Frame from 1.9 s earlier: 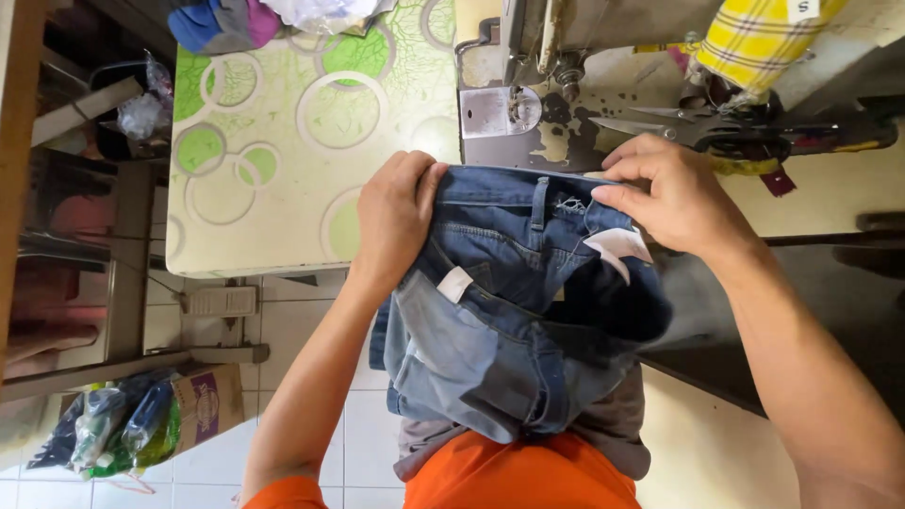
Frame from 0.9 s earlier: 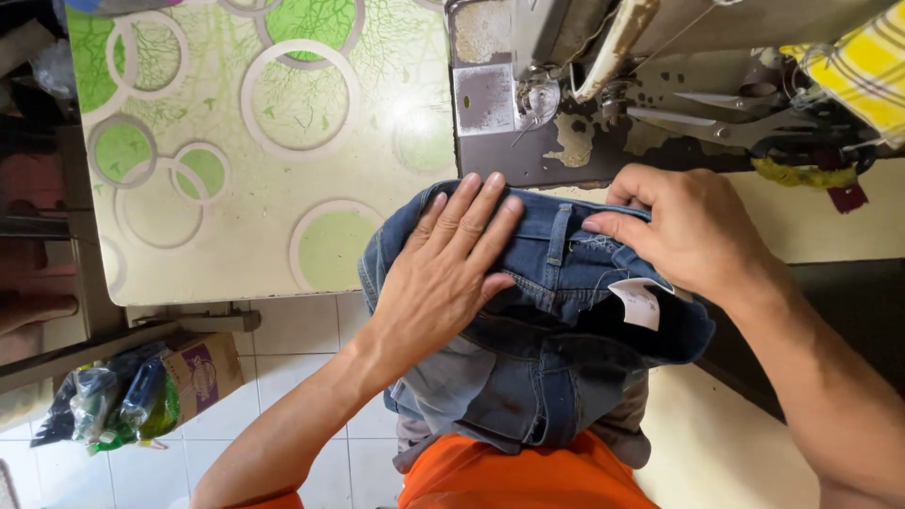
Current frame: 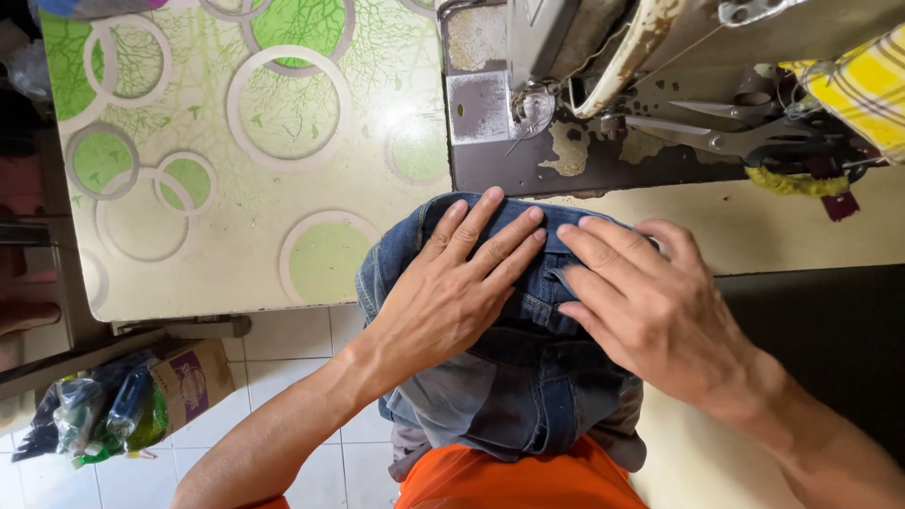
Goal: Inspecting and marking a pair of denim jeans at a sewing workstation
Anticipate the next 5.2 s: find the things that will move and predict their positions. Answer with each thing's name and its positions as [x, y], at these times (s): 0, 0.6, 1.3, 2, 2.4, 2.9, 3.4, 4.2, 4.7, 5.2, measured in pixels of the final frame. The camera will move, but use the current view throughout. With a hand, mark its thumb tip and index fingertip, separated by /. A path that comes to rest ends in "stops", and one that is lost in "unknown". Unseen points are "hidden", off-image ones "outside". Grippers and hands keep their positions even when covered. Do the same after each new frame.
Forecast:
blue denim jeans: [509, 328] [537, 354] [545, 355] [546, 363] [550, 368] [553, 354] [520, 333] [509, 331] [498, 326] [484, 322]
red marking pencil: hidden hidden hidden hidden hidden hidden hidden [701, 353] [591, 222] [599, 232]
large scissors with yellow-wrapped handle: [738, 146] [738, 146] [738, 146] [704, 154] [653, 149] [661, 160] stops
white elastic strip: hidden hidden hidden hidden hidden hidden [828, 151] [728, 151] stops
small black-handled scissors: [728, 110] [728, 110] [728, 110] [728, 110] [682, 122] [683, 123] hidden hidden hidden hidden
left hand: [509, 284]/[544, 232] [523, 288]/[570, 245] [516, 293]/[573, 252] [518, 291]/[574, 255] [521, 295]/[577, 257] [518, 287]/[568, 244] [512, 287]/[557, 242] [509, 290]/[553, 246] [507, 284]/[552, 238] [507, 279]/[547, 233]
right hand: [568, 297]/[572, 283] [569, 305]/[579, 246] [719, 176]/[716, 147] [707, 181]/[775, 124] [676, 166]/[726, 127] outside [709, 78]/[673, 58] [671, 328]/[669, 290] [591, 210]/[566, 216] [577, 228]/[584, 233]

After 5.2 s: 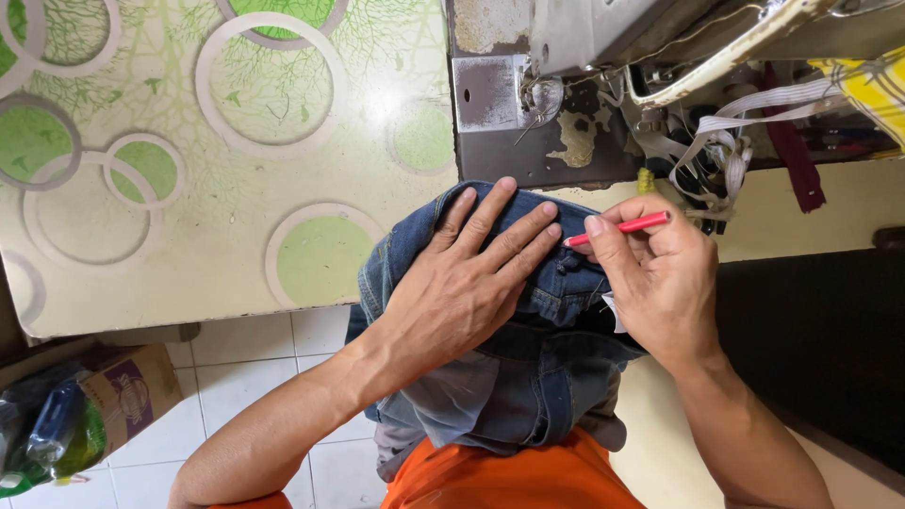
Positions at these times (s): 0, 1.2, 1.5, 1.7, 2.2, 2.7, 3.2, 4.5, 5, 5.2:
blue denim jeans: [495, 322] [502, 325] [504, 325] [506, 328] [538, 347] [554, 356] [540, 362] [508, 392] [532, 398] [540, 406]
red marking pencil: [618, 229] [628, 205] [620, 205] [606, 207] [843, 169] [836, 137] [839, 159] stops
white elastic strip: [718, 148] [718, 148] [718, 148] [718, 148] [718, 148] [718, 148] [726, 121] [785, 156] stops
left hand: [515, 276]/[559, 230] [521, 279]/[560, 232] [520, 282]/[560, 233] [520, 284]/[562, 236] [544, 246]/[573, 201] [570, 215]/[551, 222] [491, 236]/[525, 223] [476, 243]/[473, 245] [534, 276]/[543, 265] [527, 285]/[531, 281]
right hand: [592, 224]/[597, 229] [596, 202]/[607, 201] [591, 198]/[599, 199] [574, 199]/[590, 201] [828, 177]/[833, 147] [812, 179]/[839, 148] [663, 209]/[682, 167] [595, 251]/[590, 219] [558, 263]/[540, 219] [546, 269]/[543, 262]

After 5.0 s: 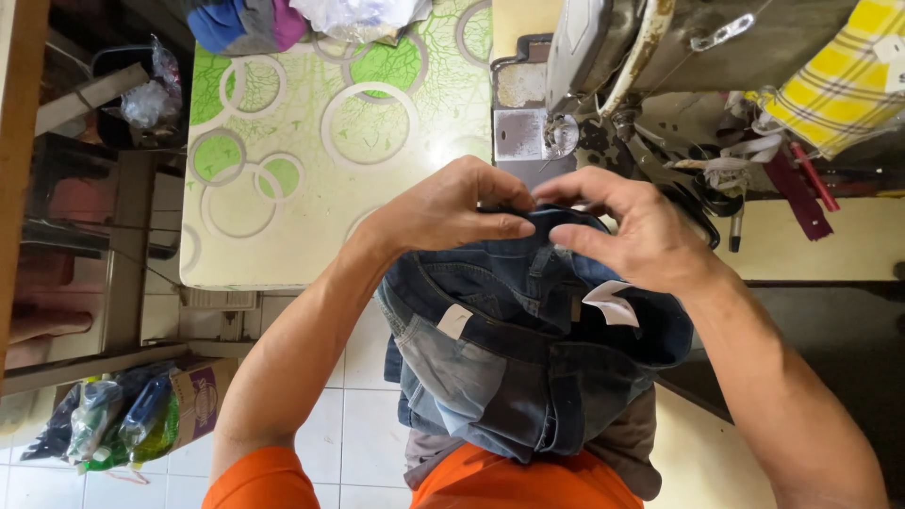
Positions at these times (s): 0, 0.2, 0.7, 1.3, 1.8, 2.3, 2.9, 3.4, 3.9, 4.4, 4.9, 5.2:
large scissors with yellow-wrapped handle: [662, 177] [662, 177] [670, 187] [671, 186] [699, 245] [574, 357] [562, 318] [563, 315] [565, 306] [587, 313] [709, 181] [685, 173]
left hand: [532, 231]/[541, 227] [526, 235]/[530, 234] [518, 212]/[491, 216] [530, 230]/[533, 219] [518, 249]/[548, 218] [519, 239]/[554, 202] [520, 246]/[558, 202] [525, 248]/[563, 193] [525, 253]/[564, 196] [517, 256]/[562, 198] [527, 254]/[497, 250] [502, 260]/[502, 230]
right hand: [553, 225]/[541, 196] [546, 234]/[545, 231] [681, 201]/[692, 179] [723, 236]/[703, 169] [711, 305]/[737, 263] [554, 390]/[550, 374] [542, 338]/[546, 329] [539, 340]/[540, 332] [544, 334]/[546, 329] [568, 342]/[577, 335] [721, 214]/[739, 185] [606, 285]/[634, 270]

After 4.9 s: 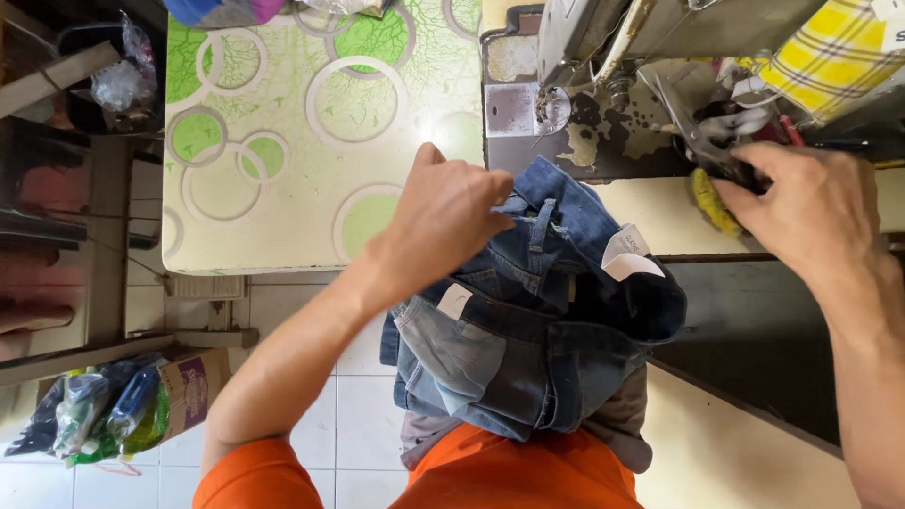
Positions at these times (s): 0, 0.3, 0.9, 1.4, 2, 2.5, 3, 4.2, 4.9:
blue denim jeans: [526, 308] [514, 302] [534, 275] [540, 275] [545, 274] [547, 266] [535, 263] [536, 270] [548, 267]
large scissors with yellow-wrapped handle: [703, 153] [680, 144] [680, 144] [680, 144] [680, 144] [680, 144] [680, 144] [653, 145] [660, 144]
left hand: [522, 229]/[491, 225] [497, 235]/[496, 205] [524, 223]/[542, 154] [580, 163]/[573, 150] [544, 187]/[547, 154] [553, 183]/[566, 149] [550, 177]/[554, 179] [554, 186]/[558, 170] [585, 169]/[580, 158]
right hand: [715, 186]/[733, 156] [602, 258]/[628, 244] [606, 197]/[644, 200] [614, 203]/[643, 193] [607, 207]/[600, 205] [606, 211]/[610, 194] [623, 226]/[690, 174] [620, 194]/[639, 158] [621, 192]/[615, 183]

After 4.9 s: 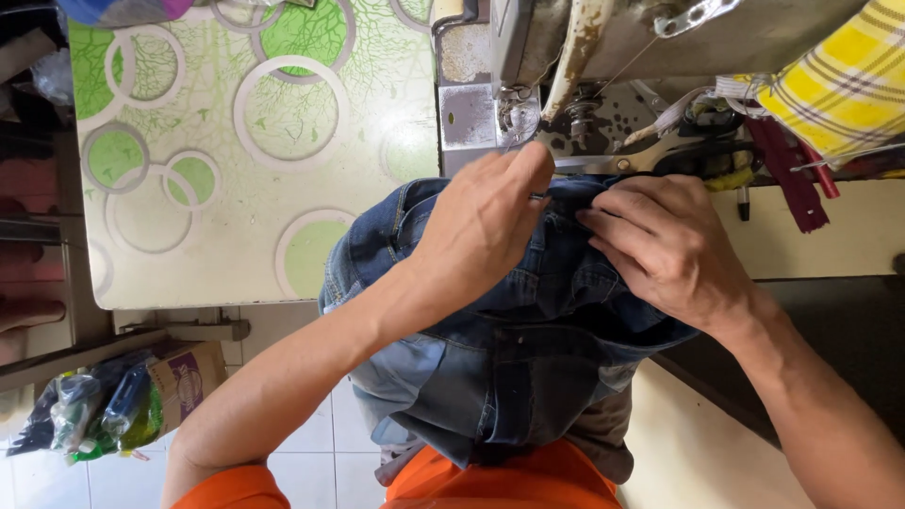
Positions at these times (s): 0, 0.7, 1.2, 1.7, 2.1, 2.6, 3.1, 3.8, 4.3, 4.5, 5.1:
blue denim jeans: [502, 318] [503, 318] [506, 309] [503, 305] [493, 306] [494, 305] [508, 323] [494, 316] [481, 312] stops
red marking pencil: [820, 170] [820, 170] [820, 170] [820, 170] [820, 170] [820, 170] [763, 196] [684, 232] [564, 216] [562, 213] [567, 202]
left hand: [544, 202]/[536, 194] [502, 225]/[511, 193] [508, 248]/[537, 227] [505, 248]/[534, 224] [500, 243]/[530, 223] [498, 245]/[528, 223] [508, 252]/[546, 221] [504, 249]/[528, 222] stops
right hand: [588, 228]/[581, 217] [607, 233]/[585, 221] [613, 241]/[612, 214] [607, 246]/[615, 222] [621, 255]/[665, 185] [635, 242]/[575, 219] [676, 214]/[675, 182] [691, 214]/[694, 192] [560, 212]/[571, 220] [556, 209]/[568, 215] [533, 212]/[559, 206]

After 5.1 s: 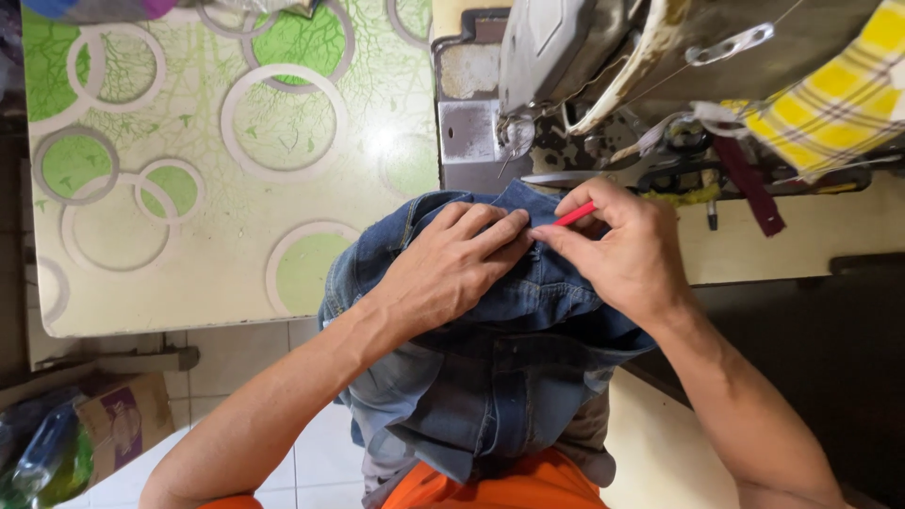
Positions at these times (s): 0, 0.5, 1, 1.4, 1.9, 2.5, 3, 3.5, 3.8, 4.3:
blue denim jeans: [488, 328] [489, 329] [485, 325] [488, 325] [508, 327] [526, 341] [510, 346] [531, 345] [531, 340] [517, 346]
red marking pencil: [574, 215] [588, 217] [564, 223] [628, 204] [675, 182] [683, 164] [689, 214] [694, 262] [708, 264] hidden
left hand: [511, 262]/[534, 238] [509, 259]/[527, 239] [506, 257]/[524, 240] [511, 264]/[527, 239] [520, 221]/[550, 190] [500, 181]/[509, 152] [409, 284]/[416, 280] [443, 243]/[425, 249] [448, 239]/[432, 245] [449, 225]/[505, 198]
right hand: [539, 225]/[566, 219] [578, 208]/[586, 210] [542, 221]/[557, 219] [603, 198]/[622, 201] [679, 212]/[674, 196] [661, 194]/[653, 162] [567, 227]/[577, 209] [755, 213]/[760, 208] [695, 266]/[696, 256] [613, 209]/[633, 182]

